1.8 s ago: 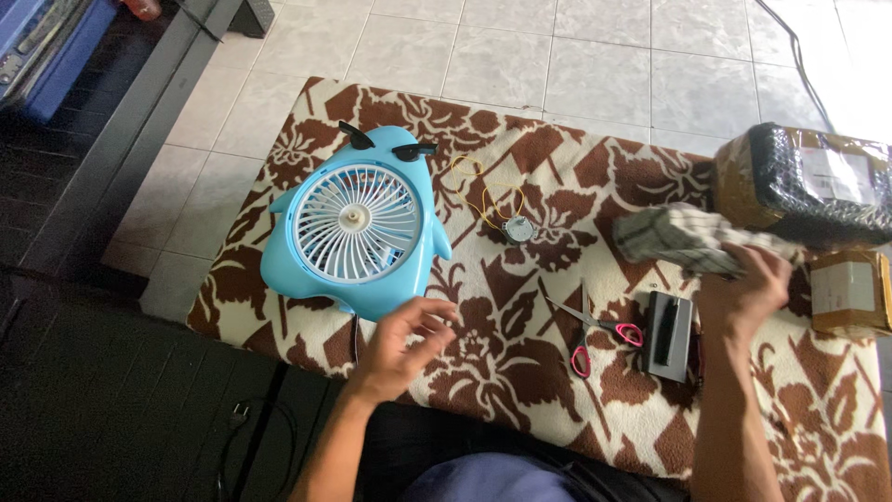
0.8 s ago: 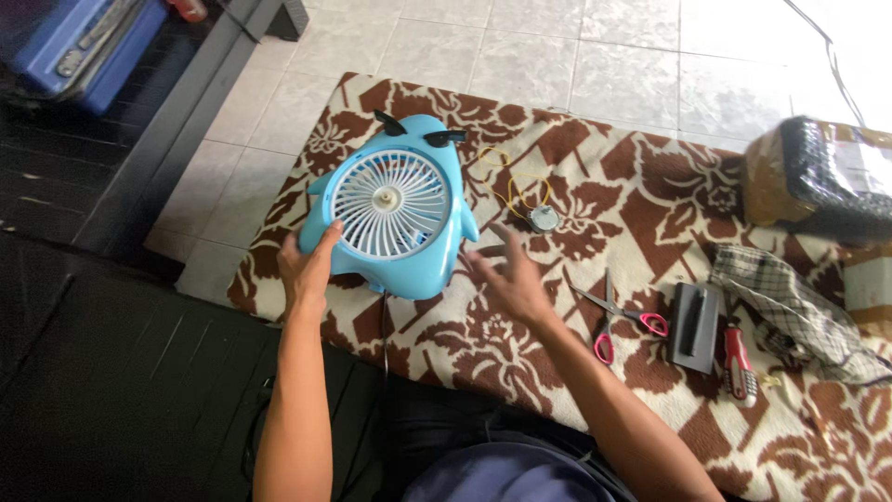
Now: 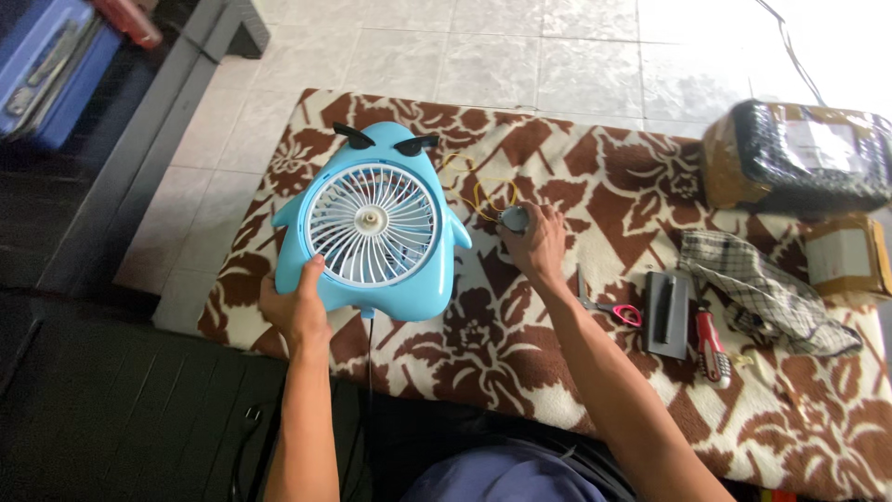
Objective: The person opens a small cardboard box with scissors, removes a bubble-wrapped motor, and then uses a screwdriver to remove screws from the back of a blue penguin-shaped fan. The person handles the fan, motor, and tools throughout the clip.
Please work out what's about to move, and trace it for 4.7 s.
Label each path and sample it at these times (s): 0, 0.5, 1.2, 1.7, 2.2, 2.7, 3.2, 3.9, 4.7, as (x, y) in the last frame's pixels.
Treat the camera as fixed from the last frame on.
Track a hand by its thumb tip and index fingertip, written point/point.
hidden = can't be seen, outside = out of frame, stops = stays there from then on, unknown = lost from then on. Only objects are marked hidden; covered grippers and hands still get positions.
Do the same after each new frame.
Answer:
blue penguin-shaped fan: (371, 223) (430, 213) (436, 211) (435, 222) (450, 241) (465, 245) stops
small round motor with yellow wires: (514, 219) (643, 230) (631, 235) stops
pink-handled scissors: (606, 310) (606, 310) (606, 310) (606, 310) (606, 310) (591, 307) (589, 316) (400, 313) (310, 270)
left hand: (315, 257)/(297, 262) (377, 242)/(358, 247) (429, 249)/(378, 247) (477, 282)/(465, 271) (500, 317)/(514, 294) (518, 318)/(531, 291) (539, 350)/(540, 329) (428, 337)/(415, 313) (342, 290)/(316, 274)
right hand: (502, 231)/(524, 202) (622, 236)/(659, 225) (491, 244)/(497, 220) (520, 222)/(469, 217) (546, 250)/(488, 253) (555, 317)/(597, 284) (574, 318)/(586, 308) (444, 316)/(433, 302) (518, 296)/(520, 287)

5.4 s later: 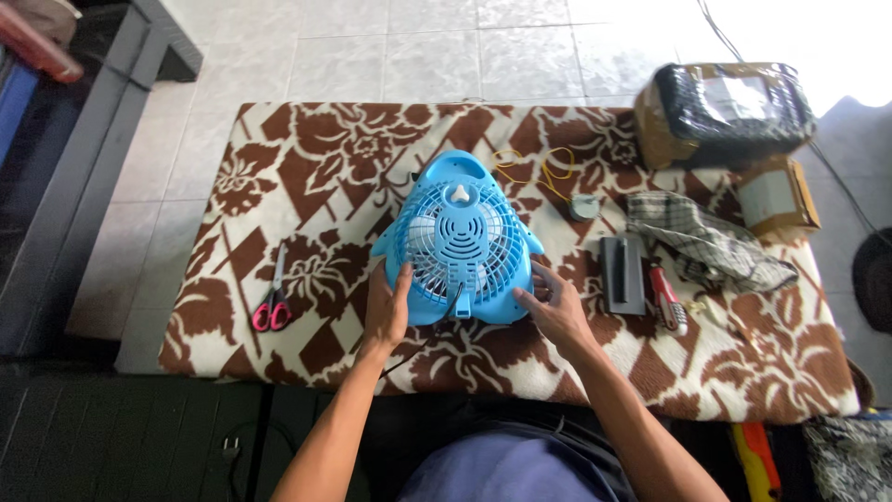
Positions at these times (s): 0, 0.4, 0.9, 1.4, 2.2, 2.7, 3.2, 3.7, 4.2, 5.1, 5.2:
blue penguin-shaped fan: (457, 241) (468, 244) (472, 235) (475, 225) (466, 230) (466, 225) stops
thin black screwdriver: (622, 271) (622, 271) (615, 260) (566, 282) (539, 286) stops
left hand: (406, 266)/(407, 252) (401, 267)/(385, 251) (500, 292)/(477, 219) (501, 269)/(480, 211) (501, 276)/(483, 218) (504, 275)/(485, 217) stops
right hand: (514, 293)/(527, 262) (587, 273)/(592, 262) (624, 278)/(626, 264) (573, 285)/(577, 272) (528, 292)/(537, 284) (522, 283)/(536, 282) (532, 285)/(534, 281) (524, 285)/(536, 280) (532, 286)/(543, 280) (527, 292)/(535, 286) (524, 296)/(543, 288)

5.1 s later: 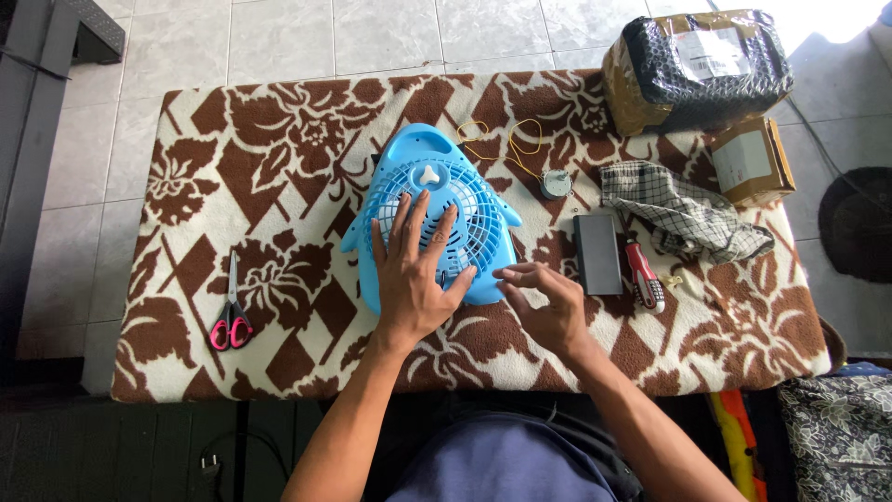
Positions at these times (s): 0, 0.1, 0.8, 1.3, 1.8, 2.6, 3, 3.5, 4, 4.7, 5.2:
right hand: (497, 286)/(505, 280) (494, 291)/(513, 282) (498, 282)/(510, 276) (506, 275)/(510, 270) (492, 279)/(509, 272) (499, 270)/(503, 265) (492, 289)/(510, 284) (503, 273)/(507, 270) (496, 284)/(500, 280) (508, 277)/(506, 269) (504, 269)/(509, 266)

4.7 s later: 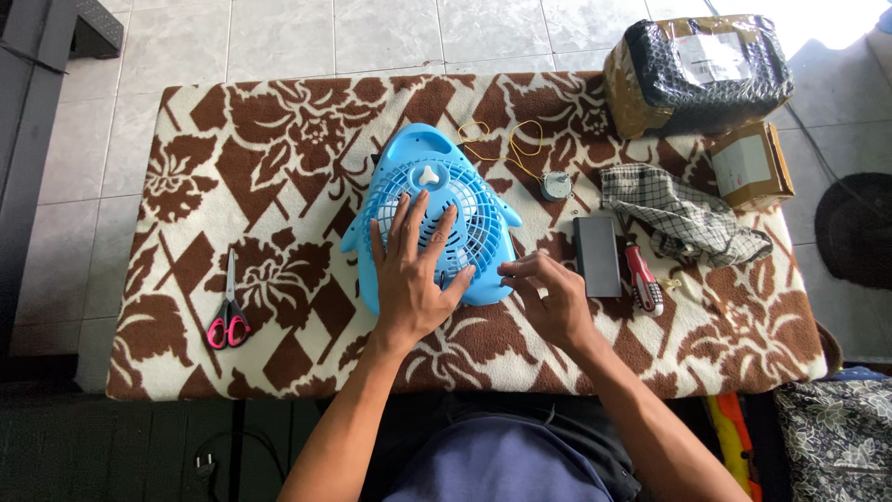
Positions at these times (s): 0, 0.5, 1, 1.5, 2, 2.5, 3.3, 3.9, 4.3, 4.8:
right hand: (509, 278)/(508, 271) (505, 270)/(510, 267) (495, 289)/(518, 289) (504, 281)/(517, 282) (504, 282)/(514, 280) (504, 276)/(519, 285) (505, 277)/(518, 277) (485, 292)/(507, 274) (507, 276)/(510, 280) (494, 279)/(514, 272)

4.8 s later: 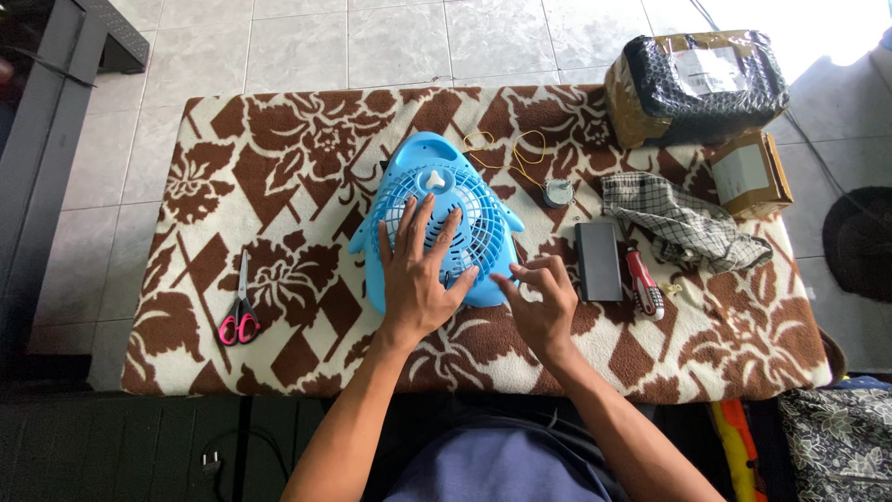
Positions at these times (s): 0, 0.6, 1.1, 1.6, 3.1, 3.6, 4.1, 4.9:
right hand: (495, 278)/(514, 270) (509, 278)/(515, 263) (516, 272)/(519, 274) (509, 267)/(522, 272) (517, 271)/(509, 263) (508, 280)/(504, 268) (506, 278)/(500, 269) (515, 277)/(512, 265)

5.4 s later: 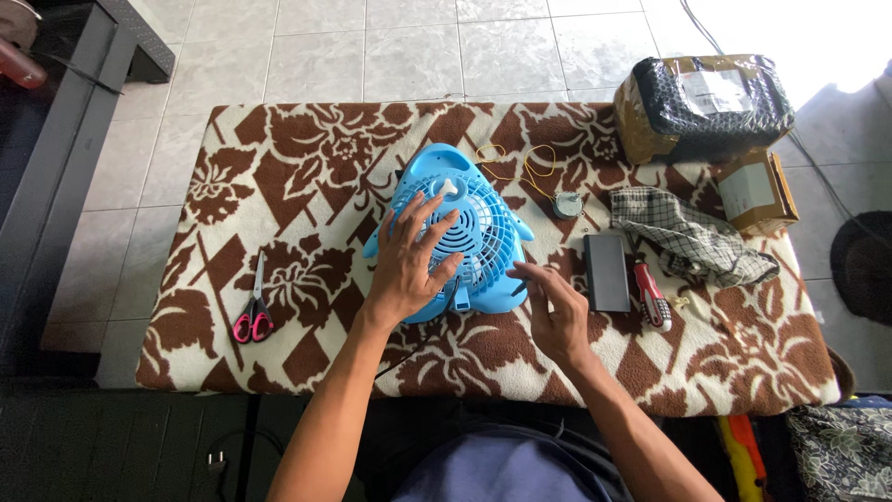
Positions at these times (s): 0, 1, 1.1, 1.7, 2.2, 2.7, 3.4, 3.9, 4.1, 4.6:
thin black screwdriver: (523, 284) (523, 283) (524, 283) (521, 283) (523, 282) (523, 282) (524, 282) (526, 280) (541, 269) (588, 247)
left hand: (462, 257)/(456, 213) (462, 256)/(456, 212) (463, 255)/(455, 211) (463, 255)/(455, 211) (463, 255)/(455, 211) (462, 254)/(454, 211) (461, 256)/(454, 211) (461, 255)/(455, 210) (463, 255)/(455, 211) (495, 260)/(485, 231)
right hand: (526, 281)/(516, 262) (528, 279)/(515, 262) (517, 288)/(514, 270) (509, 292)/(510, 271) (512, 289)/(512, 270) (513, 288)/(510, 269) (528, 280)/(521, 257) (532, 277)/(521, 262) (551, 263)/(543, 252) (616, 244)/(624, 227)

